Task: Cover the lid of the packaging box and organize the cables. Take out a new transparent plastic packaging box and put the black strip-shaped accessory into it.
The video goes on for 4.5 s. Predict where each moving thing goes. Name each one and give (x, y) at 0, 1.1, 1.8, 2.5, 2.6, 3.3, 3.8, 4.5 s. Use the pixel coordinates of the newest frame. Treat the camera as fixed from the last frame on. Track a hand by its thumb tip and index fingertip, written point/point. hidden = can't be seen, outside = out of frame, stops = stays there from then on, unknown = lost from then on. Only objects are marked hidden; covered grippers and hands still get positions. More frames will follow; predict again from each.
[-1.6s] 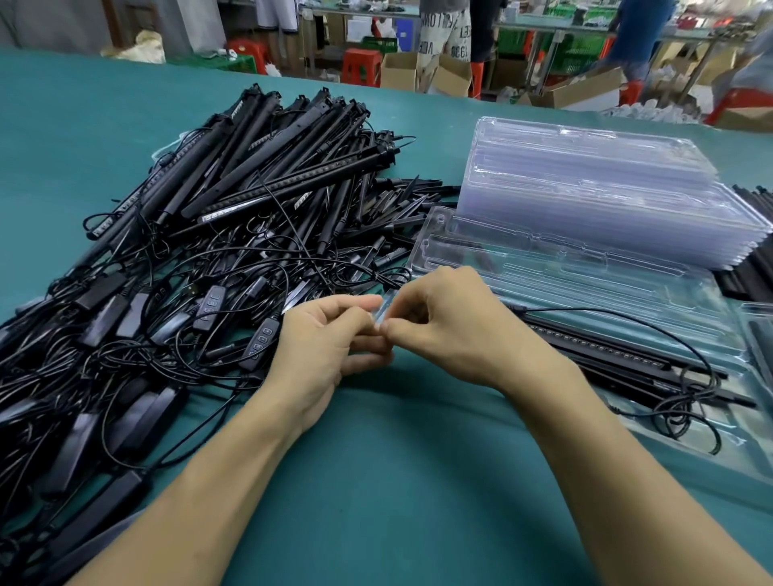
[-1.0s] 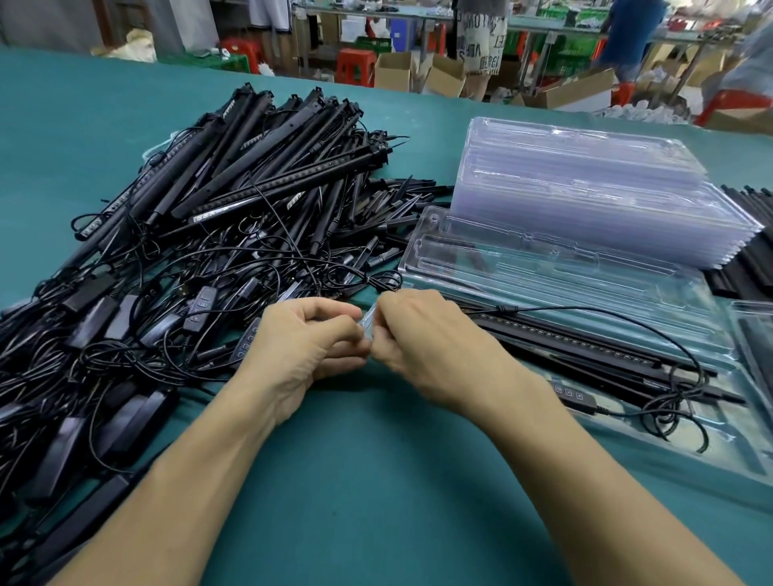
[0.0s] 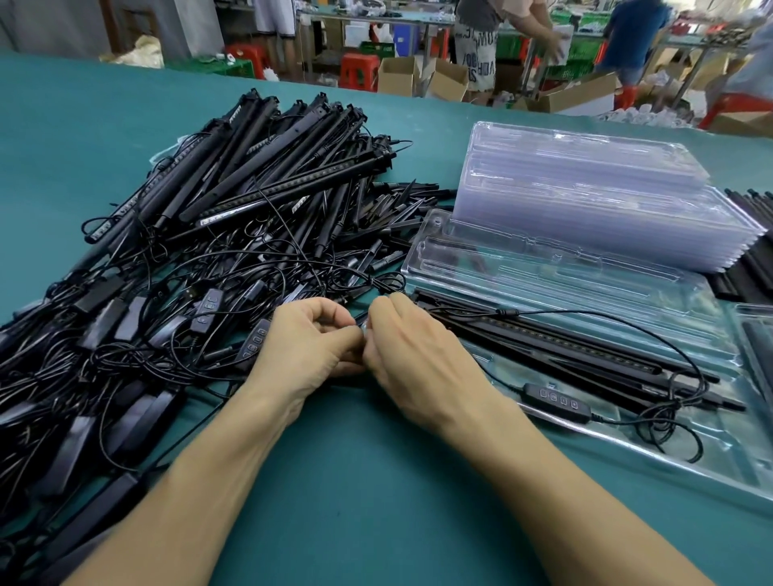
clear plastic clamshell box: (574, 342) (586, 332) (593, 256) (597, 316) (603, 309) (577, 407) (566, 382) (558, 401)
empty clear plastic clamshell box: hidden (528, 342) (549, 343) (571, 281) (578, 276) (669, 191) (611, 139) (572, 192)
black LED light bars with cable and controller: (574, 354) (615, 353) (572, 241) (585, 309) (591, 300) (612, 400) (578, 405) (539, 418)
left hand: (354, 347)/(352, 332) (402, 334)/(384, 312) (389, 346)/(382, 324) (393, 320)/(407, 311) (382, 326)/(403, 316) (378, 208)/(394, 165) (437, 177)/(441, 156) (347, 222)/(356, 209)
right hand: (363, 334)/(370, 333) (516, 355)/(473, 302) (607, 279)/(580, 245) (569, 390)/(516, 323) (580, 390)/(529, 316) (579, 463)/(521, 453) (491, 487)/(478, 435) (447, 514)/(420, 492)

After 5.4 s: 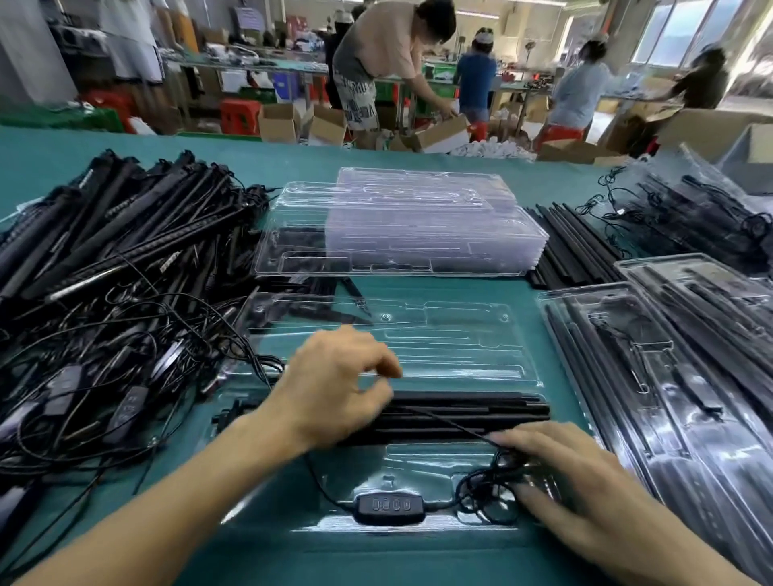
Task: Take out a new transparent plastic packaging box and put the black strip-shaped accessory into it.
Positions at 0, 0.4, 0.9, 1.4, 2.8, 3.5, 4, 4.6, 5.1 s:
black LED light bars with cable and controller: (393, 417) (382, 417) (380, 418) (382, 419) (422, 377) (416, 381) (411, 379) stops
short black plastic stake: (386, 435) (386, 435) (386, 435) (386, 435) (386, 435) (386, 435) (386, 435) (415, 396) (425, 422)
left hand: (389, 380)/(399, 381) (482, 485)/(490, 446) (469, 490)/(452, 479) (288, 399)/(262, 409) (217, 404)/(191, 407) (279, 366)/(285, 362) (421, 425)/(403, 420) (424, 421)/(407, 383) (417, 419)/(400, 412)
right hand: (513, 490)/(481, 439) (518, 505)/(493, 461) (512, 516)/(499, 488) (508, 496)/(495, 477) (474, 467)/(461, 429) (484, 465)/(455, 436) (478, 403)/(468, 380) (478, 391)/(482, 401) (476, 428)/(469, 430)

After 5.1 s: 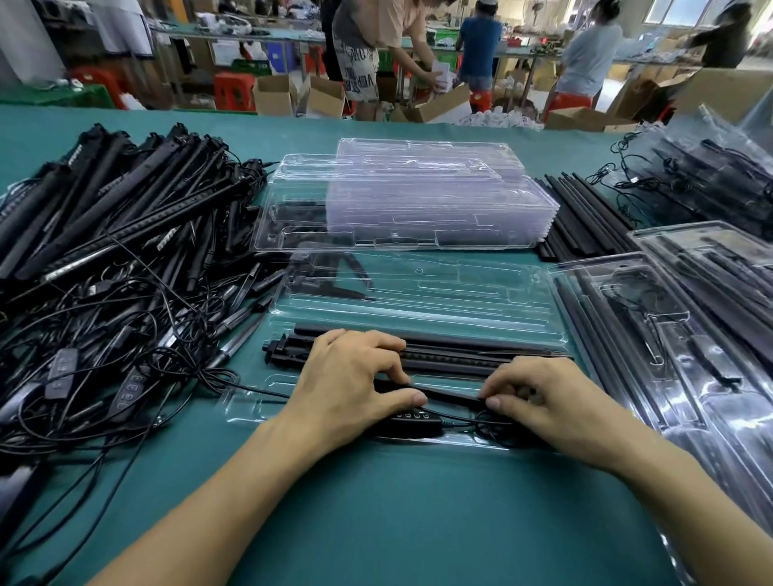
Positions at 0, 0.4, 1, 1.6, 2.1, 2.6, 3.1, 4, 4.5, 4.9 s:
short black plastic stake: (437, 395) (443, 396) (442, 397) (449, 399) (450, 400) (449, 398) (453, 399) (454, 399) (457, 400) (484, 405)
left hand: (426, 394)/(408, 387) (417, 382)/(406, 384) (413, 375)/(411, 352) (413, 378)/(412, 365) (432, 423)/(410, 388) (432, 431)/(409, 390) (422, 395)/(408, 385) (414, 386)/(416, 350) (418, 386)/(415, 363) (459, 399)/(500, 399)
right hand: (486, 402)/(479, 404) (487, 406)/(479, 407) (534, 379)/(522, 372) (526, 439)/(514, 440) (528, 439)/(514, 443) (518, 432)/(522, 423) (517, 436)/(515, 421) (529, 435)/(513, 422) (528, 439)/(507, 414) (517, 426)/(508, 414)

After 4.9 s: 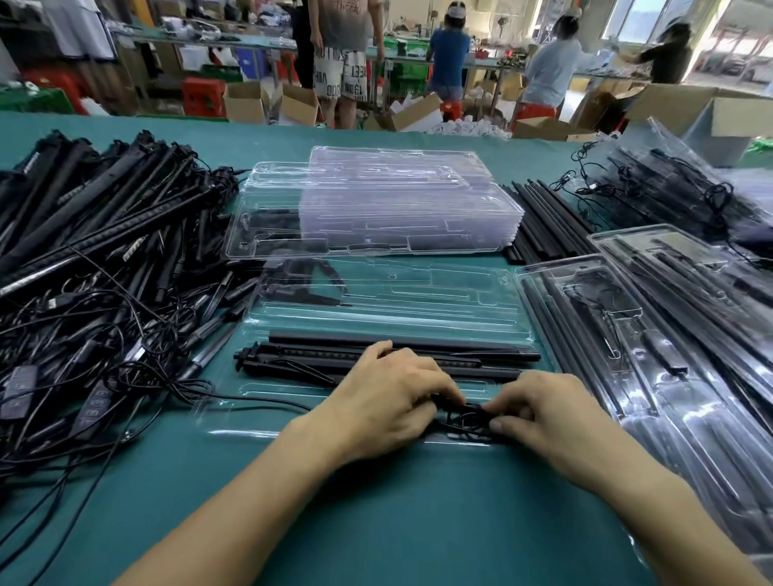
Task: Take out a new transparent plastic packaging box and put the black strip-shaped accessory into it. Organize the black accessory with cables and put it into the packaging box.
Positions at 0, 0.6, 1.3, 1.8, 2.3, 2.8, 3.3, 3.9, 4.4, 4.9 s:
clear plastic clamshell box: (386, 342) (386, 342) (391, 343) (383, 347) (373, 384) (375, 388) (371, 379) (362, 377) (357, 377) (356, 375)
black LED light bars with cable and controller: (389, 355) (389, 358) (388, 360) (387, 362) (385, 364) (385, 367) (370, 361) (364, 357) stops
left hand: (432, 400)/(470, 399) (451, 413)/(480, 408) (450, 411)/(479, 408) (454, 413)/(481, 409) (473, 463)/(479, 464) (421, 433)/(416, 432) (414, 405)/(409, 396) (391, 406)/(382, 401) (358, 392)/(363, 393) (324, 384)/(337, 376)
right hand: (487, 424)/(479, 412) (502, 307)/(501, 291) (509, 233)/(505, 253) (555, 261)/(556, 281) (534, 407)/(532, 406) (545, 418)/(535, 415) (542, 379)/(549, 408) (516, 381)/(537, 399) (513, 407)/(527, 423) (510, 403)/(526, 425)

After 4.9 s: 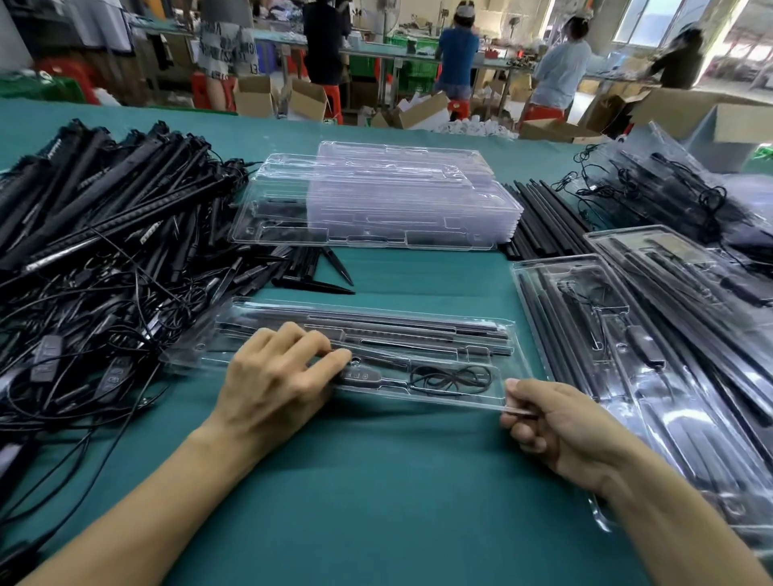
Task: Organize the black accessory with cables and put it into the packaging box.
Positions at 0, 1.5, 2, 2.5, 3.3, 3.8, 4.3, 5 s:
clear plastic clamshell box: (356, 353) (350, 348) (351, 354) (355, 352) (347, 342) (352, 341) (353, 342) (365, 338)
left hand: (327, 361)/(339, 355) (356, 347)/(366, 359) unknown
right hand: (499, 386)/(513, 405) (499, 388)/(513, 406) (506, 320)/(500, 350) (492, 328)/(492, 342) (487, 386)/(504, 404) (489, 380)/(506, 398) (492, 385)/(509, 401) (511, 349)/(514, 377)

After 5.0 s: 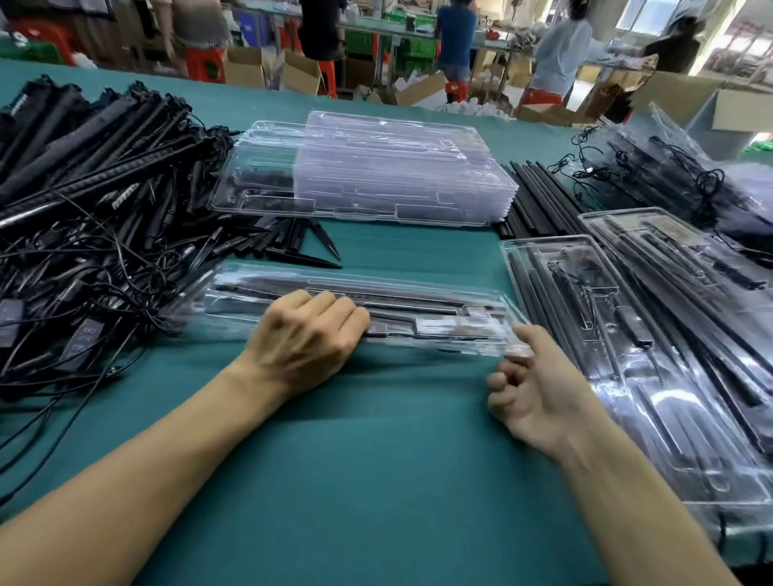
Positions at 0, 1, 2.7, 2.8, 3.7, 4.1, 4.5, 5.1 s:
clear plastic clamshell box: (350, 311) (333, 309) (339, 310) stops
black LED light bars with cable and controller: (359, 301) (343, 299) (349, 300) stops
left hand: (348, 308)/(344, 327) (324, 307)/(326, 316) unknown
right hand: (501, 325)/(504, 354) (505, 342)/(497, 364) (477, 357)/(507, 372) (478, 353)/(510, 372) (480, 346)/(508, 365) (479, 355)/(500, 373) (476, 359)/(495, 375) (485, 352)/(500, 380)

